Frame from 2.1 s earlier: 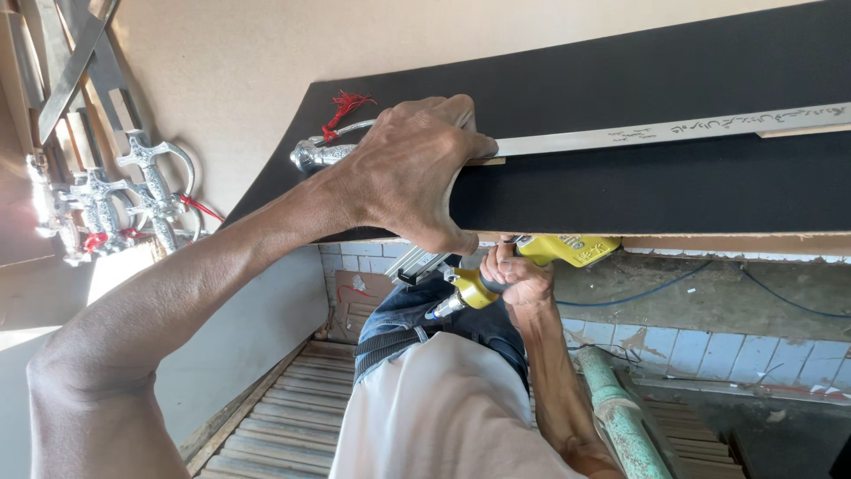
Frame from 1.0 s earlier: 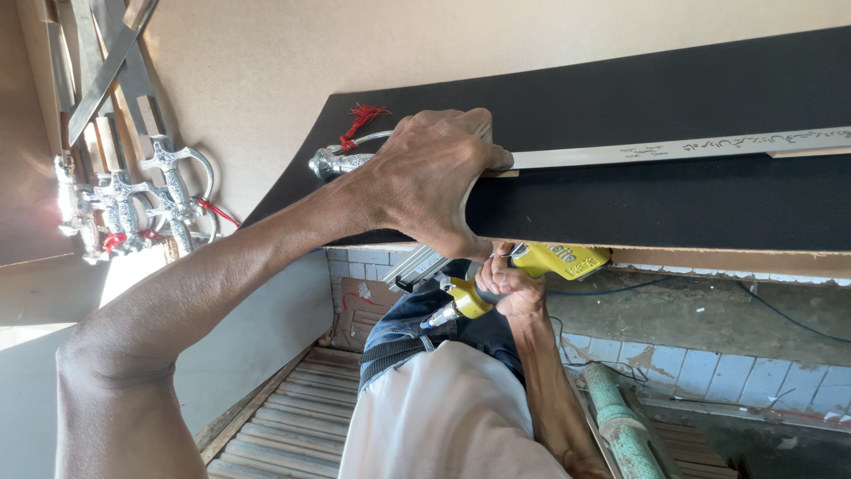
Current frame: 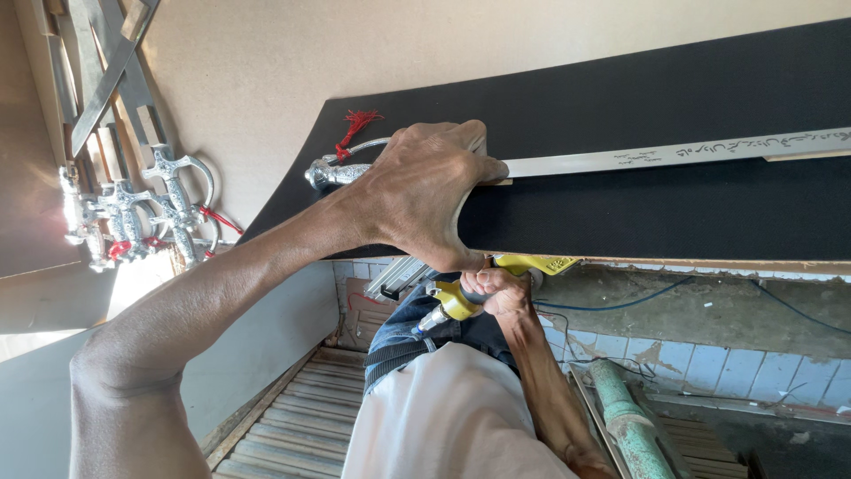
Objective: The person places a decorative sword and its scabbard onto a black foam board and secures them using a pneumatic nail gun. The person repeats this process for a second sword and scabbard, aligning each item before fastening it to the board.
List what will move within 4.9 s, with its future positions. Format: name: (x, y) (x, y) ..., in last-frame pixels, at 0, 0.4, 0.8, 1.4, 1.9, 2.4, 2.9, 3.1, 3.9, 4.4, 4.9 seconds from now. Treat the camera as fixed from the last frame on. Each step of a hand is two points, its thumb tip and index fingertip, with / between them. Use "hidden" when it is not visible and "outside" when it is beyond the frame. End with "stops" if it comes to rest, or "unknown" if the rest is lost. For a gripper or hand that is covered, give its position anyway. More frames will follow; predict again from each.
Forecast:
black foam board: (612, 120) (622, 136) (551, 138) (510, 129) (526, 143) (521, 155) (527, 153) (525, 153) (532, 154) (586, 145) (605, 151)
silver sword with red tassel: (638, 158) (643, 166) (542, 172) (501, 169) (512, 186) (511, 186) (515, 185) (516, 188) (523, 181) (581, 166) (597, 173)
yellow pneumatic nail gun: (485, 277) (532, 280) (791, 376) (810, 349) (812, 341) (820, 313) (822, 318) (816, 317) (816, 350) (658, 279) (638, 278)
left hand: (475, 266)/(486, 171) (456, 259)/(482, 176) (408, 269)/(412, 200) (530, 237)/(524, 157) (544, 254)/(537, 179) (519, 197)/(548, 178) (525, 196)/(548, 179) (547, 218)/(545, 187) (529, 253)/(539, 182) (550, 246)/(578, 162) (565, 268)/(599, 171)
right hand: (487, 275)/(501, 286) (536, 293)/(533, 262) (775, 388)/(794, 372) (794, 361)/(815, 335) (803, 352)/(822, 329) (806, 333)/(822, 312) (803, 338)/(822, 316) (803, 338)/(823, 311) (795, 367)/(808, 344) (653, 302)/(653, 266) (635, 291)/(634, 257)

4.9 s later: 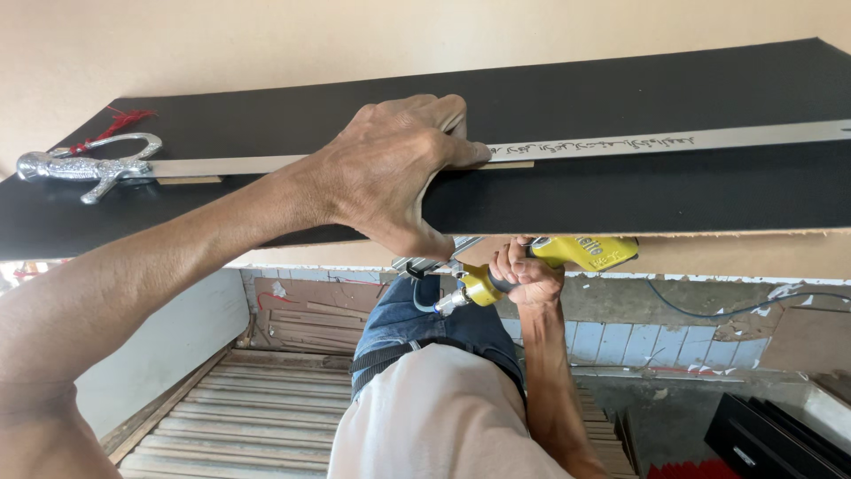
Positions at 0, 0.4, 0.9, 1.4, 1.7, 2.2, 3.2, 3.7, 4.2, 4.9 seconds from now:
black foam board: (472, 133) (473, 134) (487, 137) (487, 136) (486, 139) (430, 115) (504, 120) (480, 93) (479, 84) (485, 82)
silver sword with red tassel: (465, 154) (467, 156) (475, 160) (476, 163) (476, 165) (445, 157) (513, 159) (488, 127) (488, 120) (490, 118)
yellow pneumatic nail gun: (525, 259) (523, 261) (506, 268) (480, 270) (480, 273) (634, 327) (591, 343) (583, 336) stops
left hand: (437, 248)/(469, 153) (437, 251)/(470, 156) (440, 255)/(472, 163) (455, 267)/(471, 174) (458, 267)/(465, 180) (469, 250)/(464, 173) (384, 194)/(374, 178) (364, 170)/(354, 151) (354, 165)/(347, 143) (342, 159)/(333, 149)
right hand: (523, 271)/(521, 240) (524, 276)/(522, 245) (507, 279)/(505, 250) (483, 279)/(474, 256) (486, 280)/(475, 263) (624, 338)/(635, 326) (574, 359)/(591, 337) (569, 351)/(583, 331) stops

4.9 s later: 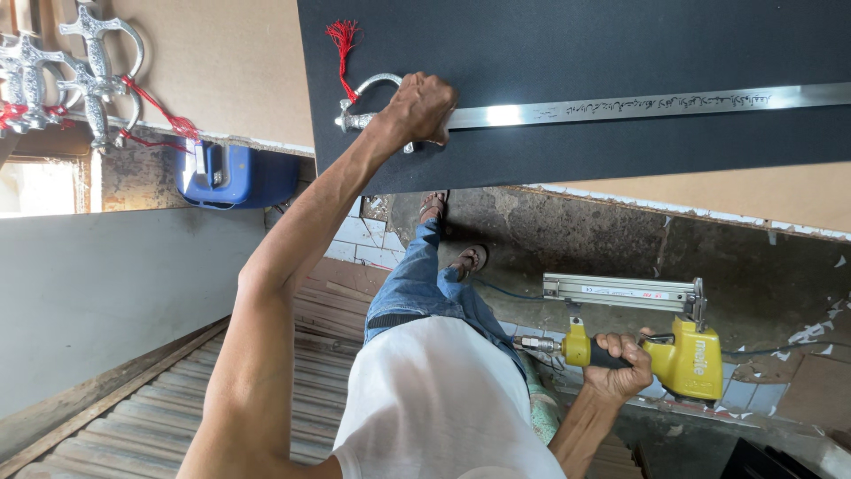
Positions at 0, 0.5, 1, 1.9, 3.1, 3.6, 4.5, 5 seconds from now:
black foam board: (605, 72) (610, 76) (623, 104) (589, 98) outside outside (605, 128) (605, 128)
silver sword with red tassel: (601, 108) (609, 112) (629, 128) (596, 134) outside outside (620, 92) (620, 92)
yellow pneumatic nail gun: (638, 339) (639, 335) (740, 358) outside outside stops
left hand: (441, 125)/(436, 114) (439, 119)/(436, 114) (484, 148)/(482, 130) (560, 71)/(548, 18) outside (501, 116)/(493, 110) (642, 226)/(629, 231) (734, 272)/(719, 273)
right hand: (631, 347)/(648, 332) (631, 342)/(648, 327) (734, 364)/(750, 349) outside (716, 34)/(730, 12) outside outside outside

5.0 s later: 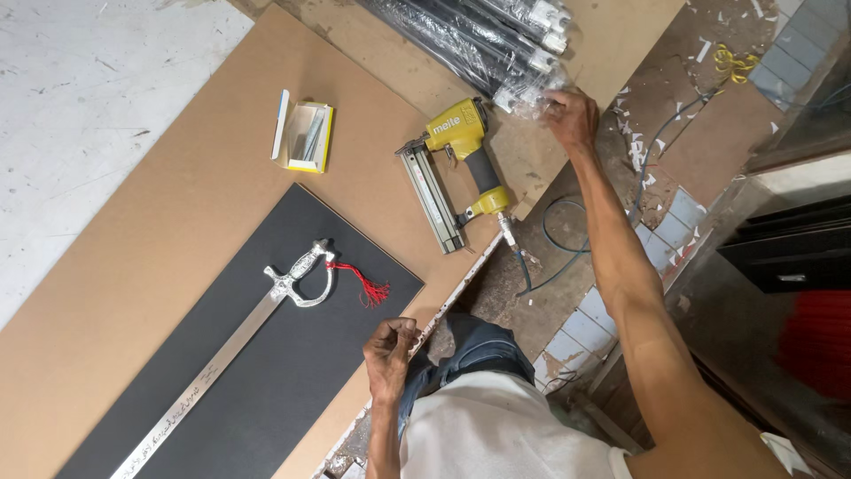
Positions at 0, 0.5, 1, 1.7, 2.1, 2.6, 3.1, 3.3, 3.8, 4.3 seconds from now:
long black scabbard: hidden hidden (463, 57) (498, 83) (617, 164) (644, 240) (403, 286) (351, 307) (343, 297) (372, 287)
left hand: (410, 325)/(414, 326) (406, 318)/(409, 321) (411, 320)/(413, 322) (468, 305)/(467, 310) (490, 315)/(490, 319) (493, 293)/(490, 291) (414, 300)/(416, 281) (352, 302)/(362, 288) (344, 295)/(352, 283) (373, 284)/(379, 275)
right hand: (547, 107)/(546, 92) (542, 138)/(544, 116) (544, 125)/(552, 105) (591, 162)/(595, 142) (732, 270)/(739, 265) (721, 363)/(747, 365) (572, 325)/(582, 315) (593, 242)/(593, 225) (587, 80)/(578, 70) (572, 73)/(552, 46)

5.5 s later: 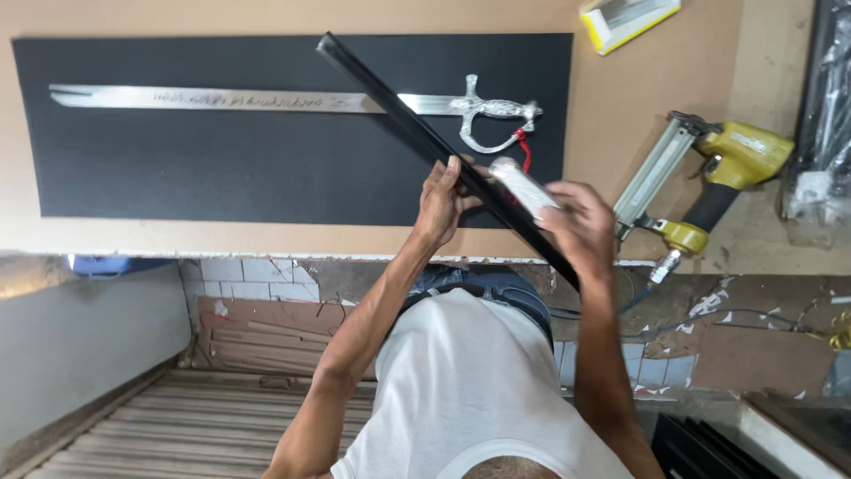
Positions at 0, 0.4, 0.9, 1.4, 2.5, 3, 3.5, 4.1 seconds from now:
long black scabbard: (459, 166) (405, 181) (429, 210) (399, 236) (344, 258) (292, 242) (314, 222) (400, 180)
silver scabbard tip cap: (525, 190) (386, 183) (284, 150) (267, 145) (193, 183) (105, 188) (98, 191) (210, 162)
left hand: (453, 160)/(470, 165) (403, 178)/(405, 173) (258, 139)/(306, 145) (245, 138)/(292, 141) (182, 145)/(207, 183) (123, 194)/(170, 201) (124, 197)/(160, 197) (227, 157)/(241, 170)
right hand: (547, 214)/(552, 193) (412, 211)/(415, 170) (446, 240)/(438, 238) (435, 261)/(423, 239) (397, 271)/(395, 271) (341, 250)/(375, 275) (294, 245)/(335, 231) (545, 170)/(582, 195)

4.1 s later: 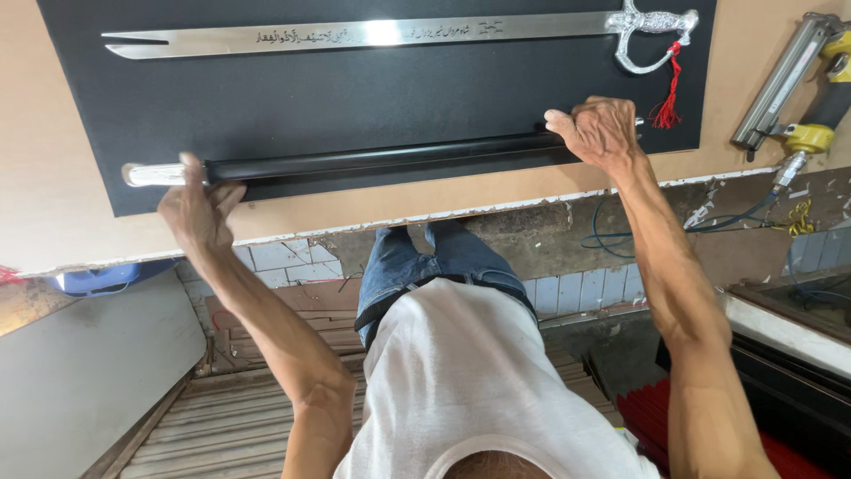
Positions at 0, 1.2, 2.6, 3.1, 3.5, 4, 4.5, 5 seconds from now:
long black scabbard: (392, 156) (407, 129) (400, 132) (403, 130) (385, 127) (398, 117) (406, 122) (419, 102)
silver scabbard tip cap: (160, 174) (193, 155) (150, 155) (150, 157) (164, 142) (184, 127) (189, 140) (201, 109)
left hand: (181, 164)/(199, 176) (366, 150)/(351, 123) (340, 157)/(329, 130) (342, 155)/(331, 129) (353, 141)/(340, 114) (356, 134)/(343, 111) (369, 144)/(324, 100) (357, 34)/(338, 2)
right hand: (544, 118)/(582, 139) (609, 115)/(639, 81) (588, 136)/(606, 115) (592, 130)/(612, 105) (595, 122)/(620, 92) (602, 110)/(631, 80) (762, 110)/(803, 100) (804, 113)/(795, 126)

